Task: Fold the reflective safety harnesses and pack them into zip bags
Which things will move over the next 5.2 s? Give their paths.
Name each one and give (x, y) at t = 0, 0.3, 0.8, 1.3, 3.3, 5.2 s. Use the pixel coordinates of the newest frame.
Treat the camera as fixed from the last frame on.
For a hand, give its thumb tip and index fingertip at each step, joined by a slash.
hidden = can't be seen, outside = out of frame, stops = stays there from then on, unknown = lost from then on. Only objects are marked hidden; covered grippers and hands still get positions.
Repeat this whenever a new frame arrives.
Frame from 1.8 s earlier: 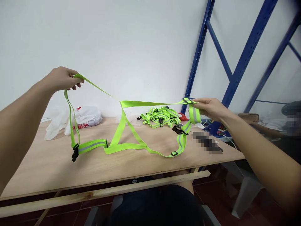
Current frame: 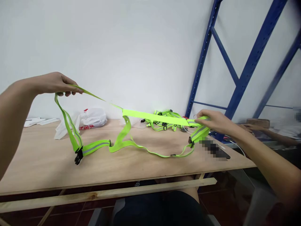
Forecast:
neon green reflective safety harness: (128, 127) (130, 130) (137, 145) (144, 143) hidden (143, 145)
right hand: (194, 119)/(199, 120) (218, 102)/(226, 102) (191, 117)/(191, 115) (169, 120)/(168, 119) unknown

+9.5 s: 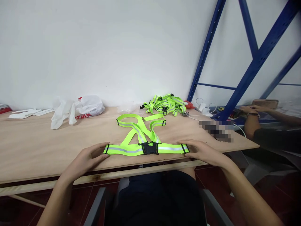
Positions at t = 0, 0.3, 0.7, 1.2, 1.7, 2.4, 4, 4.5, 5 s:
left hand: (109, 154)/(110, 143) (112, 150)/(113, 140) (111, 149)/(112, 142) (122, 153)/(121, 137) (155, 165)/(154, 148) (157, 168)/(159, 152) (156, 156)/(155, 153) (155, 155)/(154, 153) (150, 148)/(150, 146)
right hand: (184, 154)/(176, 142) (184, 148)/(179, 138) (189, 146)/(183, 139) (182, 140)/(178, 133) unknown

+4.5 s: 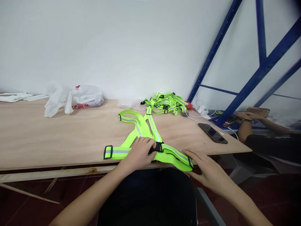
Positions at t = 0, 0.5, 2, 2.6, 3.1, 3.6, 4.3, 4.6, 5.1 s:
left hand: (155, 152)/(155, 150) (151, 145)/(150, 142) (114, 131)/(115, 129) (121, 107)/(120, 103) (138, 104)/(139, 102) (142, 111)/(140, 110) (112, 151)/(115, 142) (110, 150)/(112, 141) (111, 150)/(113, 138)
right hand: (189, 169)/(182, 152) (183, 143)/(176, 140) (182, 144)/(177, 139) (144, 165)/(140, 151) (148, 166)/(141, 152) (149, 164)/(142, 151) (148, 149)/(146, 144) (150, 150)/(146, 142) (177, 146)/(176, 135)

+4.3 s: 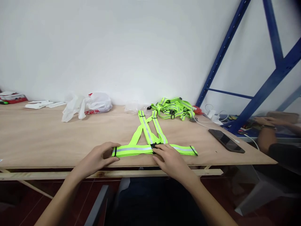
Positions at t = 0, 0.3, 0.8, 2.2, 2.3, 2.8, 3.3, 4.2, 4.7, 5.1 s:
neon green reflective safety harness: (150, 137) (149, 137) (150, 138) (149, 138) (149, 139) (149, 140) (148, 139) (153, 141) stops
left hand: (119, 156)/(121, 147) (117, 155)/(119, 146) (118, 155)/(120, 144) (116, 156)/(117, 153) (114, 156)/(113, 156) (112, 159)/(115, 151) (112, 138)/(111, 126) (173, 160)/(175, 148) (173, 164)/(174, 157) (164, 165)/(166, 151)
right hand: (154, 156)/(152, 150) (156, 157)/(152, 148) (185, 153)/(183, 142) (190, 152)/(186, 144) (191, 155)/(186, 146) (188, 160)/(181, 150) (158, 167)/(153, 155) (189, 166)/(183, 152) (187, 155)/(183, 146) (178, 150)/(178, 141)

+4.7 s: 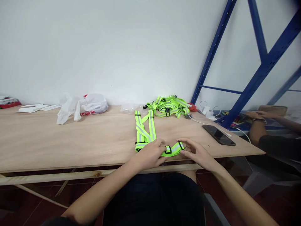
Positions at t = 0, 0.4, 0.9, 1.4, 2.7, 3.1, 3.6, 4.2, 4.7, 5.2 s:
neon green reflective safety harness: (149, 139) (147, 139) (144, 135) (144, 134) (148, 145) (148, 139) (149, 139) (149, 148) (148, 142) (147, 140)
left hand: (167, 158)/(168, 152) (159, 161)/(161, 147) (157, 169)/(158, 156) (137, 151)/(140, 155) (146, 162)/(147, 157) (147, 149)/(148, 148) (148, 138)/(146, 139) (147, 164)/(151, 151) (145, 141)/(144, 146) (141, 135)/(143, 137)
right hand: (179, 149)/(176, 141) (170, 144)/(170, 136) (134, 143)/(136, 133) (137, 149)/(132, 146) (159, 161)/(151, 155) (157, 151)/(151, 145) (155, 139)/(153, 136) (157, 162)/(152, 150) (154, 145)/(151, 140) (151, 139)/(151, 139)

